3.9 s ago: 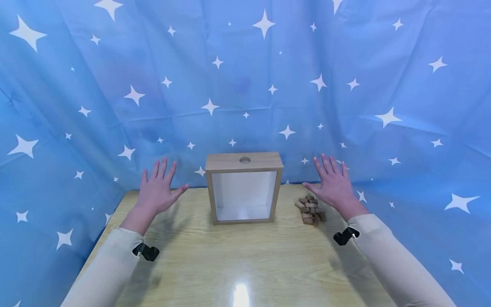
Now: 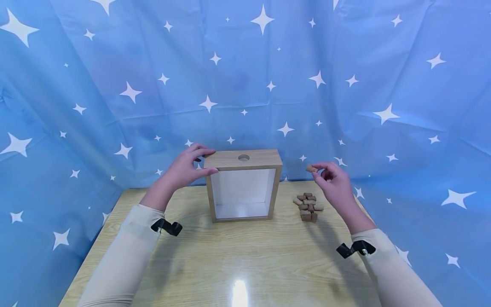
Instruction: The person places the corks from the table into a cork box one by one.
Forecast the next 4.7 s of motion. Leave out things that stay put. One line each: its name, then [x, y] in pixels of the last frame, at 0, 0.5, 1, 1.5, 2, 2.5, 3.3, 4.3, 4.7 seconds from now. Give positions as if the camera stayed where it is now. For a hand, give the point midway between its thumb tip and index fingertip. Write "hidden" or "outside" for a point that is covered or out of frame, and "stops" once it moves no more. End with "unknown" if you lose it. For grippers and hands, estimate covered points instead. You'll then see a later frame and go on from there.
brown cork: [312, 169] [302, 156] [286, 147] [265, 147] [251, 151] [244, 156] [229, 211] stops
right hand: [318, 170] [310, 157] [294, 148] [273, 146] [260, 149] [253, 154] [259, 153] [303, 177] [313, 193]

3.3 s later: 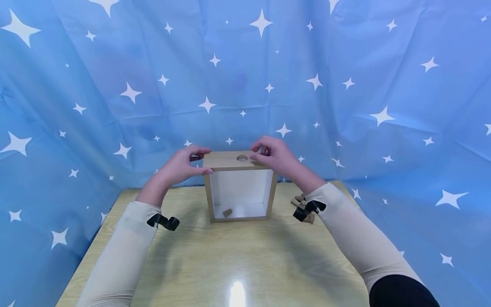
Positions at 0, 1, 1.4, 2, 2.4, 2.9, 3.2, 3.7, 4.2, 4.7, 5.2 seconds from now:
brown cork: [311, 218] [311, 218] [311, 218] [311, 218] [311, 218] [311, 218] [312, 216] [315, 216] [317, 202] [311, 192] [307, 178]
right hand: [257, 154] [301, 177] [310, 193] [318, 212] [317, 217] [316, 219] [316, 219] [320, 214] [321, 203] [315, 191] [312, 179]

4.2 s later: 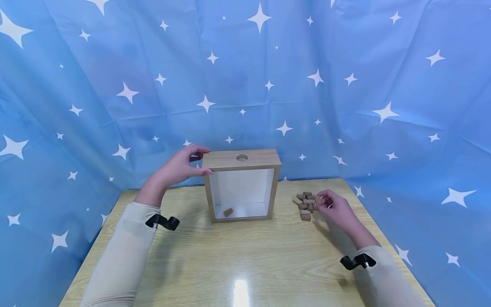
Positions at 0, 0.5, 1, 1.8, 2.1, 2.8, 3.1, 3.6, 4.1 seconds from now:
brown cork: [318, 201] [312, 191] [309, 177] [299, 152] [286, 147] [258, 148] [251, 150] [242, 155] [241, 157]
right hand: [323, 202] [317, 190] [313, 178] [306, 153] [294, 149] [266, 148] [260, 148] [251, 152] [249, 154]

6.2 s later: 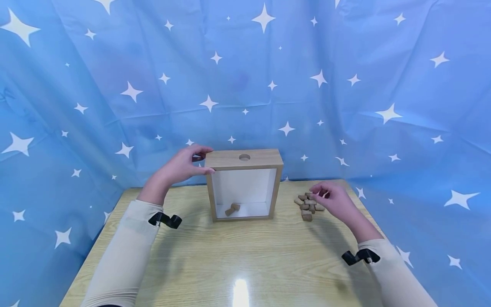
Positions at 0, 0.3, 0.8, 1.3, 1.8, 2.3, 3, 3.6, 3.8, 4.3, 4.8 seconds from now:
brown cork: [307, 217] [307, 217] [307, 217] [307, 217] [307, 217] [307, 220] [300, 212] [295, 204] [293, 203] [284, 196] [277, 181]
right hand: [316, 195] [315, 206] [314, 216] [314, 218] [314, 219] [315, 222] [310, 214] [302, 207] [300, 206] [291, 198] [285, 183]

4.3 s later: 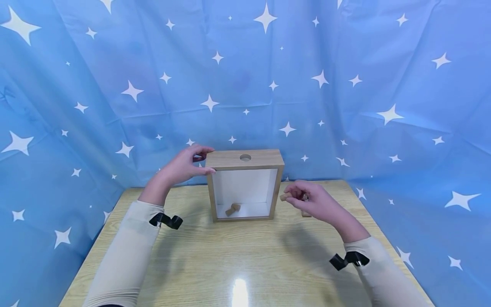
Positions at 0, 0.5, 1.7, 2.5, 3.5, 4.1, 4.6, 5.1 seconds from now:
brown cork: [285, 196] [278, 181] [253, 152] [245, 156] [246, 204] stops
right hand: [292, 198] [286, 183] [258, 152] [253, 154] [301, 158] [315, 181] [316, 199] [313, 213]

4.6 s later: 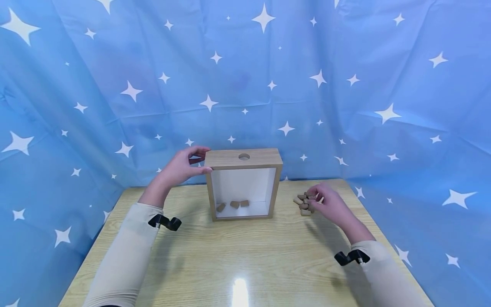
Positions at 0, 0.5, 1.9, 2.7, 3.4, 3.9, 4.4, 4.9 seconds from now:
light tan cork: [305, 212] [305, 212] [302, 212] [297, 196] [297, 172] [288, 158] [270, 152] [253, 152]
right hand: [315, 198] [312, 212] [308, 212] [302, 197] [305, 175] [298, 161] [280, 154] [263, 150]

